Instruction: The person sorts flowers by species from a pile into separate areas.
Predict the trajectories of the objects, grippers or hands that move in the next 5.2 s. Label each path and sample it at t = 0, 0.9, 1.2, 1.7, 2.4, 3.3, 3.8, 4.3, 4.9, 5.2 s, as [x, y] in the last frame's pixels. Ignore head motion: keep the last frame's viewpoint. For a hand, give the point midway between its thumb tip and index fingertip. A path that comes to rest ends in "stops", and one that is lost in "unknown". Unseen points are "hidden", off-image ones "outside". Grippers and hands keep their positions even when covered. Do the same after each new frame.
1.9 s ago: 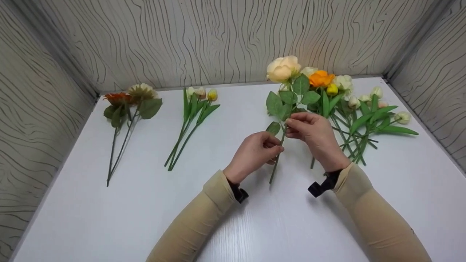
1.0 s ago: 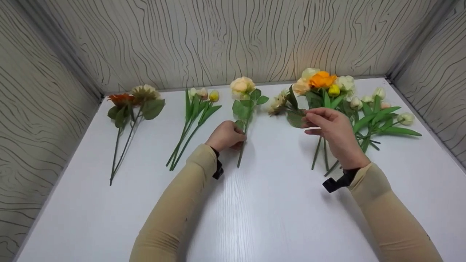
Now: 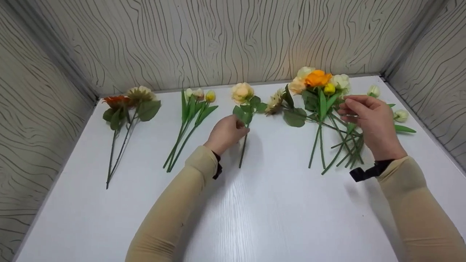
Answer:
white tulip: [400, 127] [400, 127] [371, 130] [381, 123] [290, 121] [258, 123] [188, 110] [176, 126] stops
left hand: [253, 137] [317, 174] [316, 180] [316, 177] [292, 151] [263, 150] [198, 129] [181, 141] [182, 141] [182, 131]
right hand: [350, 106] [377, 136] [378, 135] [390, 125] [304, 123] [281, 125] [300, 121] [305, 120] [307, 123] [321, 118]

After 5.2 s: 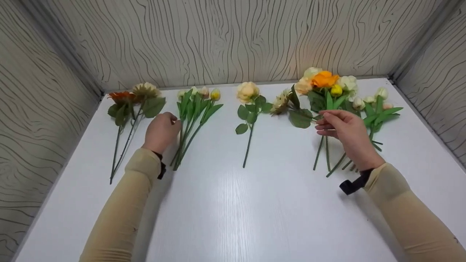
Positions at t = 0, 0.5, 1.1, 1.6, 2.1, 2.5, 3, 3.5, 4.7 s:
yellow tulip: [330, 106] [330, 106] [328, 123] [332, 122] [326, 114] [291, 119] [279, 127] [275, 126] [194, 122]
left hand: [186, 129] [254, 133] [320, 187] [317, 179] [302, 157] [291, 154] [282, 161] [274, 158] [200, 143]
right hand: [327, 120] [353, 117] [333, 128] [336, 124] [332, 114] [301, 122] [290, 131] stops

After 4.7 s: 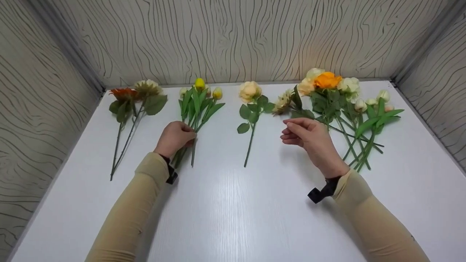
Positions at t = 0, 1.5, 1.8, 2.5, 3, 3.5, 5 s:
white tulip: [360, 131] [360, 131] [360, 133] [367, 129] [354, 119] [300, 121] [226, 116]
left hand: [202, 141] [315, 157] [327, 173] [324, 181] [314, 164] [298, 153] [227, 137]
right hand: [290, 130] [365, 136] [365, 141] [369, 131] [360, 120] [309, 120] [292, 124]

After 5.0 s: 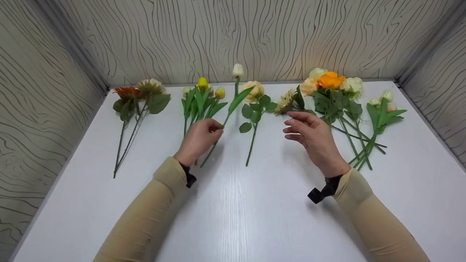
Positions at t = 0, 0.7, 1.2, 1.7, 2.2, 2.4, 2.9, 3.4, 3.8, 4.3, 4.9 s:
white tulip: [229, 115] [204, 117] stops
white tulip: [380, 124] [380, 124] [380, 124] [380, 124] [380, 124] [383, 126] [385, 127] [389, 121] [333, 115] [293, 119] [290, 123]
left hand: [229, 136] [207, 133] [211, 129] [260, 132] [316, 172] [329, 185] [334, 189] [326, 172] [309, 155] [291, 158] [291, 157]
right hand: [294, 124] [292, 127] [293, 128] [333, 126] [386, 131] [385, 136] [384, 139] [385, 122] [331, 121] [295, 127] [293, 130]

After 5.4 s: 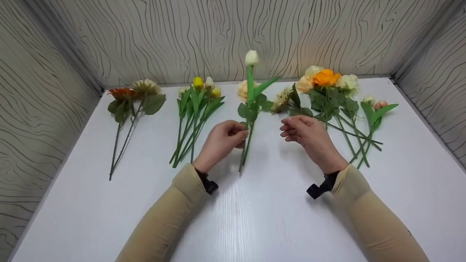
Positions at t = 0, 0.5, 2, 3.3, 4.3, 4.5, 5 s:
white tulip: [250, 111] [192, 116] stops
white tulip: [372, 124] [372, 124] [372, 124] [382, 120] [279, 118] [281, 123] [277, 127]
left hand: [252, 138] [201, 134] [284, 145] [333, 173] [282, 163] [282, 167] [281, 161]
right hand: [289, 127] [282, 132] [359, 120] [379, 128] [285, 128] [287, 127] [283, 130]

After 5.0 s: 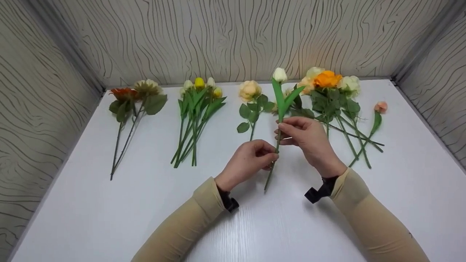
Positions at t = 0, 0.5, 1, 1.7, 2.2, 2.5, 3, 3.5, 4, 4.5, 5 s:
white tulip: [280, 127] [232, 111] [198, 114] [201, 115] stops
pink tulip: [372, 132] [372, 132] [372, 132] [372, 132] [372, 132] [372, 132] [373, 135] [374, 136] [370, 111] [292, 120] [284, 123]
left hand: [283, 162] [238, 140] [207, 132] [209, 132] [239, 125] [279, 141] [335, 176] [347, 190] [320, 162] [293, 153] [288, 155]
right hand: [284, 131] [282, 132] [281, 133] [281, 133] [310, 124] [356, 118] [380, 139] [377, 139] [371, 111] [297, 120] [292, 123]

